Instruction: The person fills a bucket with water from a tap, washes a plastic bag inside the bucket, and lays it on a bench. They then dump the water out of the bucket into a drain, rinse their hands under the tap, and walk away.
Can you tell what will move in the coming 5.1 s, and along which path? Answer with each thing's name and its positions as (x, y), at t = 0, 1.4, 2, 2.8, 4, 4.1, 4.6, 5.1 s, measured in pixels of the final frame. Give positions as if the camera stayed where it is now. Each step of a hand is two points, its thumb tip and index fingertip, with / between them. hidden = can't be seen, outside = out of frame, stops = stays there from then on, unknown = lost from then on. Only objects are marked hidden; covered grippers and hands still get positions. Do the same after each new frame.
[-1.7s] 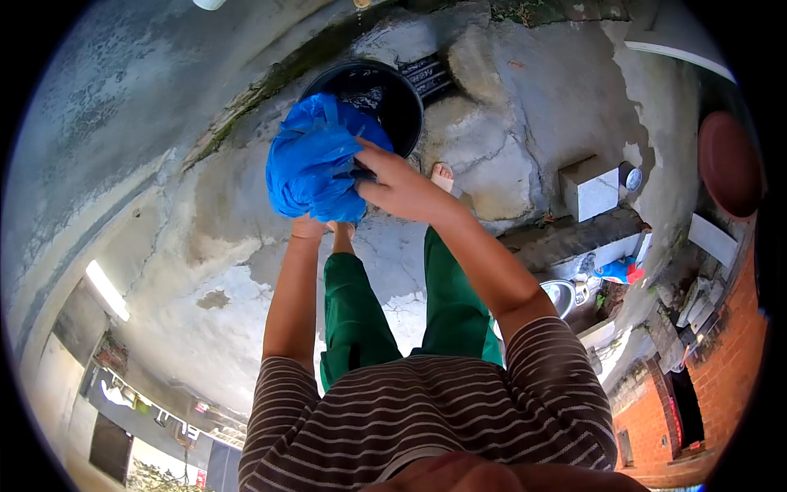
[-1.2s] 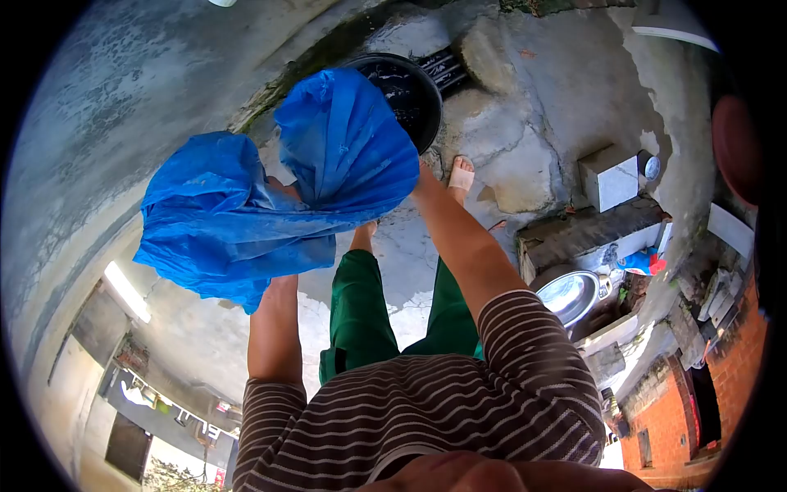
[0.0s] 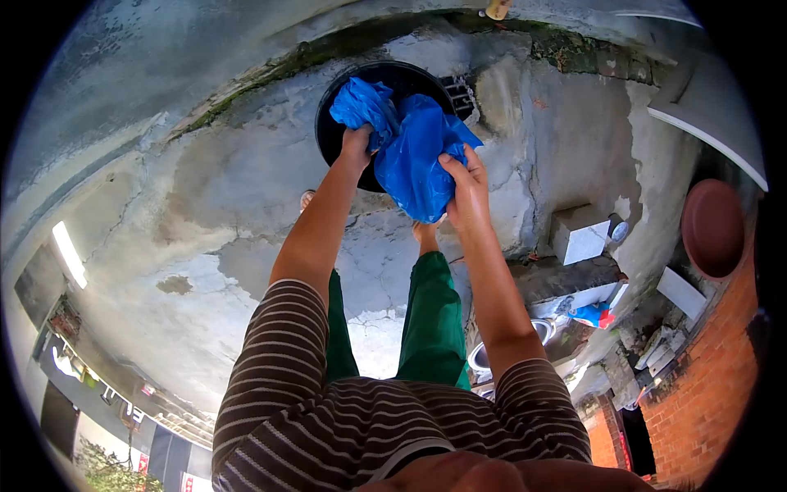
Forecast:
blue plastic bag: (409, 145) (377, 108) (383, 118) (359, 128) (376, 135) (370, 123) (367, 132) (375, 107)
left hand: (374, 121)/(372, 111) (378, 145)/(369, 115) (381, 134)/(373, 119) (354, 168)/(353, 143) (340, 121)/(342, 124) (340, 122)/(351, 124) (349, 129)/(352, 124) (373, 133)/(359, 111)
right hand: (443, 156)/(442, 140) (391, 139)/(376, 110) (379, 125)/(381, 106) (382, 155)/(379, 129) (358, 116)/(367, 113) (350, 126)/(351, 125) (348, 109)/(360, 118) (375, 114)/(386, 84)

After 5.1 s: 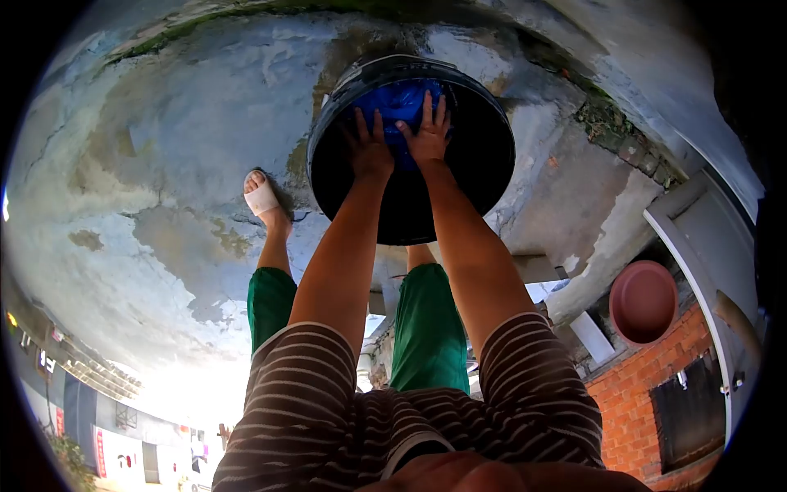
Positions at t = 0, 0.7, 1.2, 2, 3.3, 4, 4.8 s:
blue plastic bag: (401, 113) (396, 110) (389, 178) (377, 146) (383, 160) (395, 120) (390, 124)
left hand: (383, 145)/(376, 108) (384, 127)/(359, 116) (362, 187)/(379, 175) (369, 169)/(368, 155) (358, 163)/(373, 155) (390, 140)/(379, 118) (349, 104)/(363, 98)
right hand: (397, 121)/(431, 89) (400, 123)/(427, 116) (362, 241)/(369, 224) (388, 142)/(388, 147) (355, 206)/(363, 214) (387, 129)/(403, 102) (397, 131)/(398, 118)

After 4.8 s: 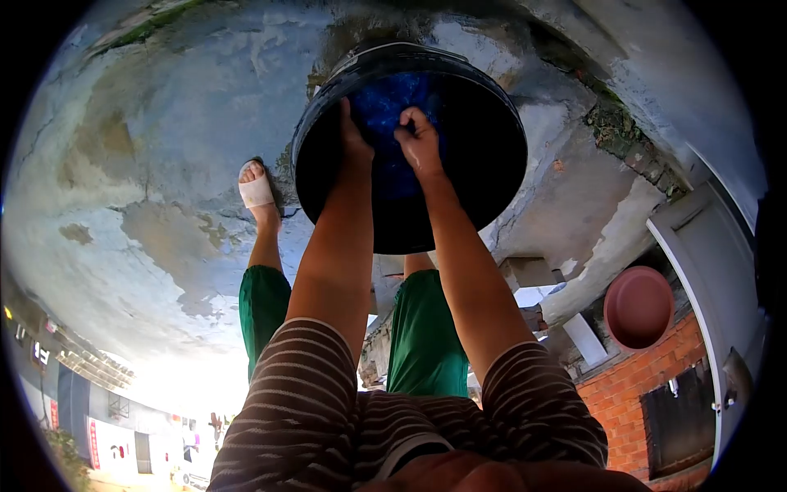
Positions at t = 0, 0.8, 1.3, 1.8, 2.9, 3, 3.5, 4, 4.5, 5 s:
blue plastic bag: (389, 121) (381, 163) (414, 183) (394, 227) (456, 331) (431, 315) (402, 234) (392, 113) (401, 99) (397, 110)
left hand: (344, 96)/(360, 90) (353, 123)/(370, 124) (396, 266)/(404, 256) (369, 324)/(387, 321) (390, 355)/(404, 303) (405, 302)/(430, 281) (376, 258)/(387, 244) (404, 164)/(382, 127) (393, 114)/(386, 99) (392, 124)/(384, 114)
right hand: (396, 128)/(398, 114) (365, 176)/(370, 185) (474, 203)/(474, 200) (447, 206)/(456, 181) (452, 411)/(469, 413) (397, 428)/(394, 435) (385, 345)/(385, 340) (422, 154)/(432, 142) (407, 107)/(410, 97) (415, 126)/(416, 117)

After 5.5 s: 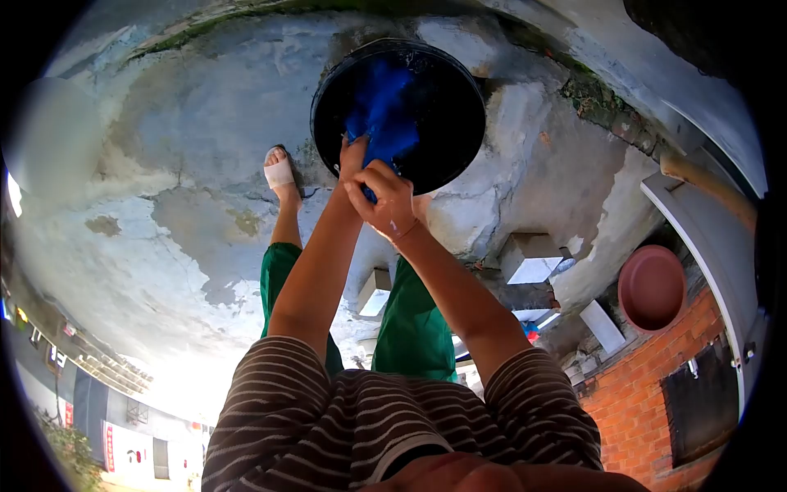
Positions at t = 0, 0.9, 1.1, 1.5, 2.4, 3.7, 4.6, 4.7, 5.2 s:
blue plastic bag: (385, 117) (402, 124) (397, 129) (373, 111) (381, 87) (388, 110) (402, 147) (401, 154) (379, 153)
left hand: (370, 132)/(369, 122) (429, 187)/(424, 146) (361, 123)/(371, 119) (371, 133)/(373, 121) (365, 109)/(359, 88) (369, 113)/(377, 111) (333, 152)/(320, 139) (347, 156)/(342, 147) (355, 173)/(356, 172)
right hand: (365, 172)/(365, 170) (429, 136)/(433, 112) (406, 165)/(395, 151) (380, 132)/(382, 133) (406, 86)/(415, 73) (399, 111)/(400, 117) (488, 146)/(491, 132) (461, 160)/(466, 144) (394, 127)/(399, 122)

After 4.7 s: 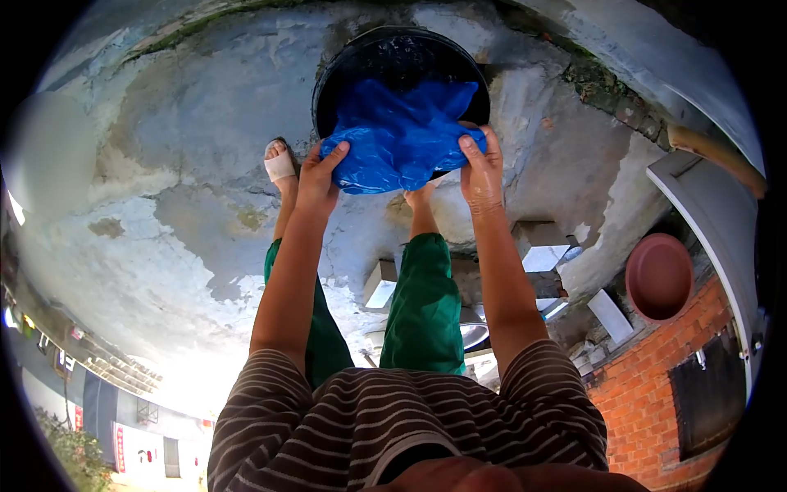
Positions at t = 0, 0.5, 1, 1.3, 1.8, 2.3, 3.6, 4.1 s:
blue plastic bag: (398, 138) (378, 140) (376, 96) (381, 89) (383, 96) (364, 114) (371, 128) (367, 109)
left hand: (343, 142)/(338, 133) (353, 159)/(354, 159) (381, 110)/(360, 104) (377, 99)/(367, 91) (365, 105)/(358, 101) (350, 139)/(349, 132) (357, 140)/(352, 131) (357, 140)/(352, 129)
right hand: (460, 141)/(466, 125) (393, 113)/(397, 108) (376, 81)/(390, 54) (381, 82)/(389, 60) (387, 83)/(399, 68) (364, 133)/(362, 123) (373, 115)/(379, 111) (355, 129)/(361, 122)

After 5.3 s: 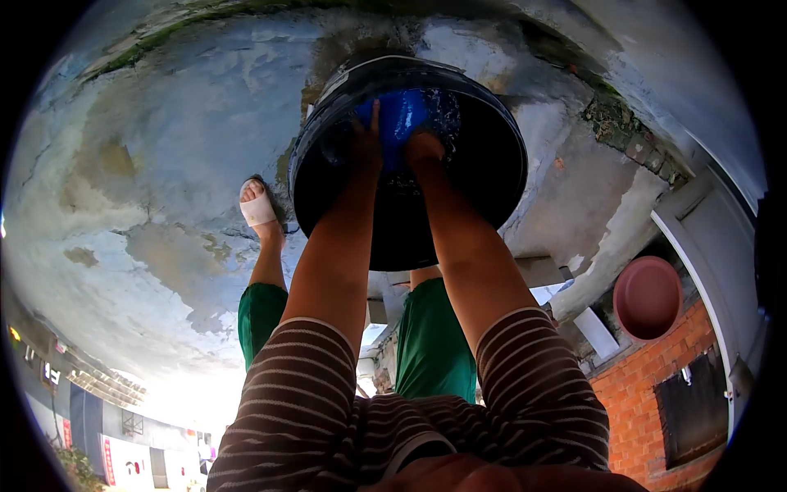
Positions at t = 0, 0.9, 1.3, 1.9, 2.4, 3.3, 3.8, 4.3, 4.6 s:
blue plastic bag: (396, 121) (414, 176) (426, 278) (421, 280) (415, 268) (436, 308) (417, 246) (428, 193) (397, 124)
left hand: (366, 137)/(371, 102) (355, 182)/(349, 162) (402, 256)/(430, 244) (388, 315)/(410, 282) (397, 318)/(403, 285) (400, 326)/(397, 292) (377, 259)/(386, 238) (384, 206)/(379, 150) (366, 141)/(374, 109)
right hand: (406, 140)/(420, 124) (467, 233)/(469, 211) (413, 398)/(412, 401) (402, 326)/(417, 284) (440, 264)/(438, 242) (409, 373)/(428, 358) (410, 280)/(406, 266) (438, 242)/(484, 192) (392, 158)/(393, 121)

